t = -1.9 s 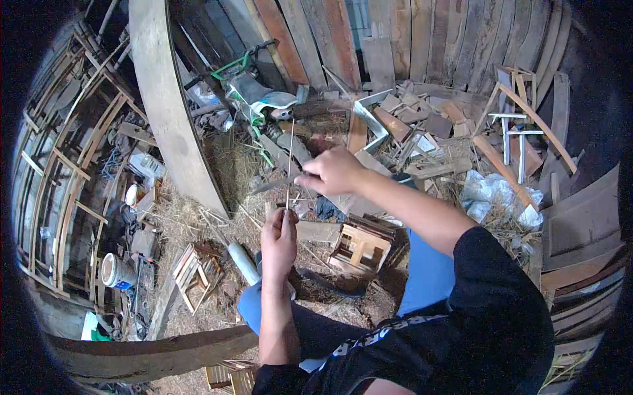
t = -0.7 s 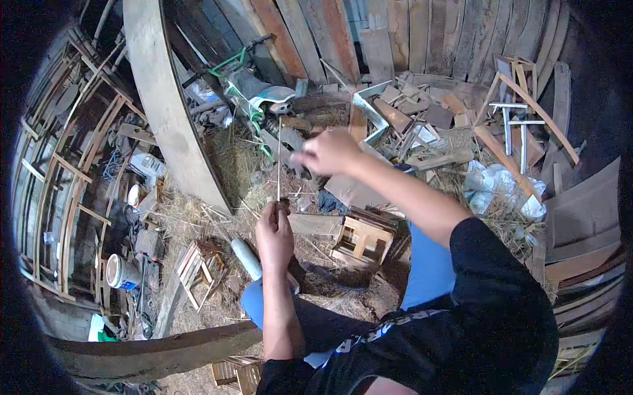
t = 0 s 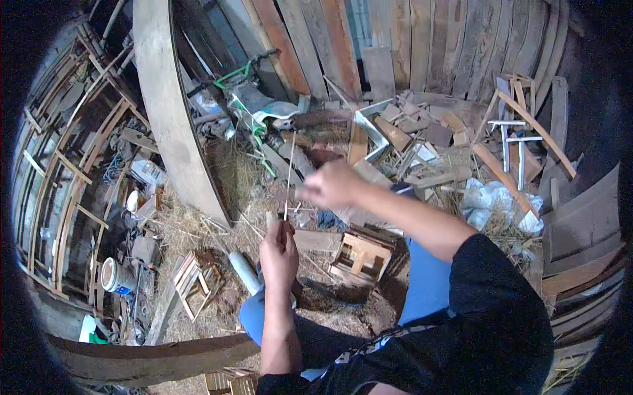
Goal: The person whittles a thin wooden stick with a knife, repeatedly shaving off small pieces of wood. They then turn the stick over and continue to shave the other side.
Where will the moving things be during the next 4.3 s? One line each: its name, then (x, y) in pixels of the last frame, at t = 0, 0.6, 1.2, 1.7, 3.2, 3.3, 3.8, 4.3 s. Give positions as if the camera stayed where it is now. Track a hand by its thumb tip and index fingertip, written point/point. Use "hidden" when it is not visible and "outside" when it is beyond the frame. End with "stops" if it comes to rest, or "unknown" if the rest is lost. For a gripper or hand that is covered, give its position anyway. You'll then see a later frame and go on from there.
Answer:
thin wooden stick: (290, 176) (285, 171) (286, 178) (290, 177) (285, 178) (288, 172) (295, 181) (289, 189)
knife with dark handle: (289, 194) (280, 205) (293, 174) (287, 192) (283, 194) (281, 208) (296, 181) (294, 185)
right hand: (299, 195)/(318, 192) (293, 195)/(314, 195) (300, 176)/(323, 180) (301, 191)/(322, 189) (293, 199)/(314, 195) (292, 208)/(314, 200) (304, 191)/(326, 187) (302, 194)/(326, 192)

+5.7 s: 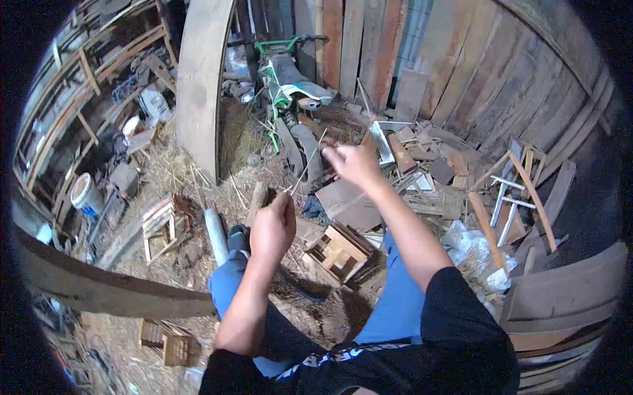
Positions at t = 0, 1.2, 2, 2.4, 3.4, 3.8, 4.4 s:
thin wooden stick: (309, 163) (306, 165) (309, 154) (305, 152) (301, 158) (296, 156) (305, 170)
knife with dark handle: (318, 141) (318, 166) (347, 134) (331, 152) (315, 168) (306, 180) (313, 178)
left hand: (289, 205)/(287, 208) (288, 208)/(283, 210) (298, 199)/(305, 205) (298, 194)/(305, 197) (298, 195)/(299, 200) (295, 194)/(300, 199) (301, 206)/(307, 212)
right hand: (323, 152)/(336, 164) (318, 169)/(328, 173) (351, 132)/(352, 156) (334, 152)/(344, 169) (318, 172)/(327, 181) (309, 183)/(321, 188) (315, 178)/(329, 179)

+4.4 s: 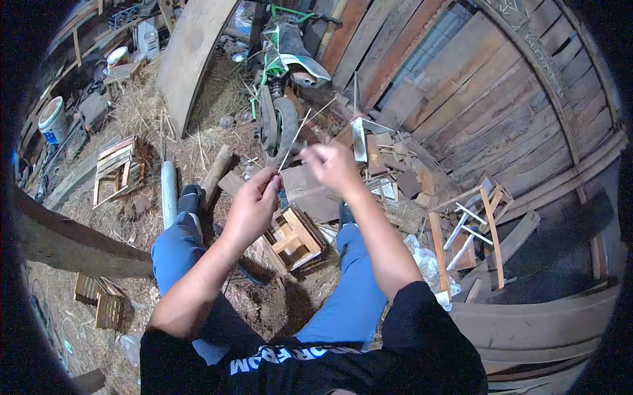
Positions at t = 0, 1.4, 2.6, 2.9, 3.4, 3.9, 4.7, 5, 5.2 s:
thin wooden stick: (294, 141) (282, 144) (295, 153) (289, 148) (288, 155) (282, 148) (280, 140) (280, 141) (282, 149)
knife with dark handle: (297, 153) (333, 138) (316, 132) (317, 138) (299, 147) (294, 147) (277, 156) (271, 162) (290, 147)
left hand: (278, 180)/(283, 188) (268, 175)/(271, 188) (272, 186)/(272, 187) (268, 181)/(269, 185) (270, 188)/(268, 189) (268, 181)/(264, 185) (261, 176)/(259, 180) stops
right hand: (301, 153)/(312, 159) (337, 139)/(337, 154) (321, 139)/(331, 155) (321, 144)/(322, 156) (298, 153)/(312, 165) (298, 154)/(314, 165) (286, 164)/(305, 171) (278, 168)/(300, 171) (294, 152)/(311, 164)

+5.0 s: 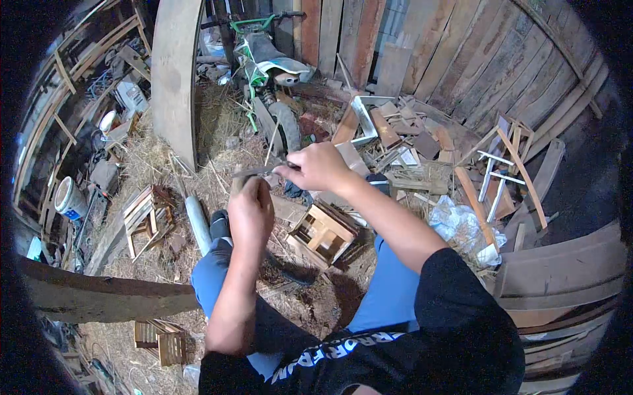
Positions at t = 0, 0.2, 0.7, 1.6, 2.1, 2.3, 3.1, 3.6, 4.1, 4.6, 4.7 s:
thin wooden stick: (270, 148) (274, 155) (288, 162) (287, 154) (283, 152) (285, 156) (278, 153) (284, 152) (281, 154) (286, 145) (295, 145)
knife with dark handle: (270, 170) (284, 150) (297, 144) (280, 166) (277, 163) (280, 157) (279, 162) (275, 167) (281, 159) (320, 105) (320, 105)
left hand: (263, 186)/(262, 190) (266, 183)/(264, 186) (277, 192)/(275, 198) (275, 194)/(275, 199) (270, 190)/(271, 198) (272, 194)/(272, 202) (269, 185)/(276, 197) (272, 187)/(275, 199) (271, 191)/(274, 199) (278, 183)/(284, 190) (285, 184)/(292, 191)
right hand: (277, 173)/(301, 168) (289, 154)/(311, 159) (300, 151)/(319, 159) (291, 168)/(309, 170) (287, 166)/(310, 166) (290, 161)/(316, 166) (287, 165)/(304, 168) (285, 168)/(302, 167) (289, 162)/(306, 164) (314, 119)/(322, 137) (311, 120)/(314, 132)

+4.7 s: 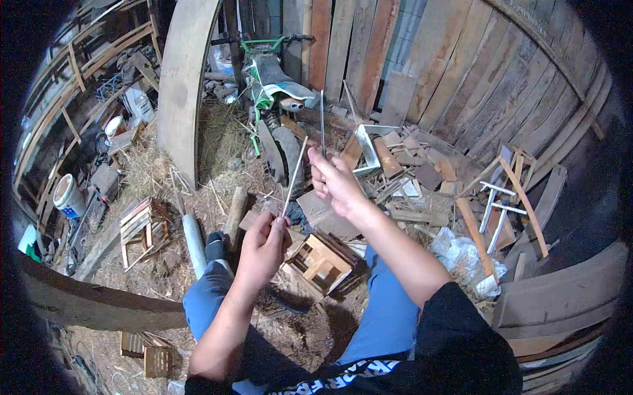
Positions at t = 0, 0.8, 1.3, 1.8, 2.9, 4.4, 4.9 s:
thin wooden stick: (295, 177) (334, 172) (333, 174) (328, 177) (286, 179) (274, 181) (272, 185)
knife with dark handle: (322, 136) (388, 124) (394, 127) (389, 130) (295, 159) (281, 200) (287, 167)
left hand: (283, 217)/(289, 224) (311, 216)/(311, 218) (313, 221)/(306, 223) (305, 225)/(307, 227) (266, 225)/(262, 231) (258, 227)/(252, 229) (258, 229)/(252, 232)
right hand: (312, 151)/(315, 164) (355, 138)/(344, 147) (357, 138)/(343, 148) (352, 140)/(339, 149) (313, 174)/(314, 175) (289, 211)/(290, 211) (298, 195)/(300, 197)

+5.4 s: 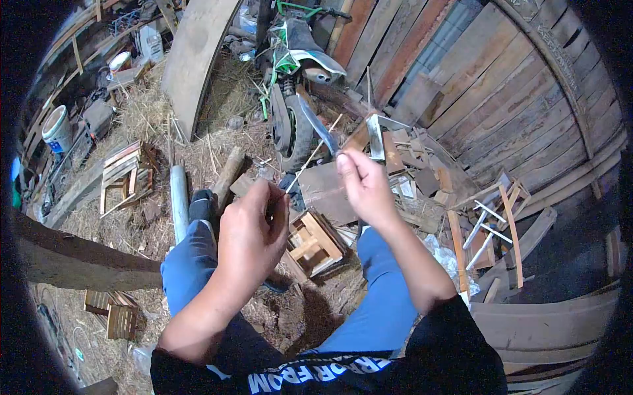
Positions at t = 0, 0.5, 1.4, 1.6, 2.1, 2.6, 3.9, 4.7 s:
knife with dark handle: (324, 136) (311, 153) (312, 148) (321, 140) (309, 147) (286, 166) (313, 143) (311, 144)
right hand: (337, 160)/(338, 168) (322, 178)/(322, 179) (327, 167)/(327, 174) (331, 160)/(328, 166) (326, 164)/(327, 174) (307, 183)/(308, 185) (325, 164)/(326, 172) (324, 166)/(327, 175)

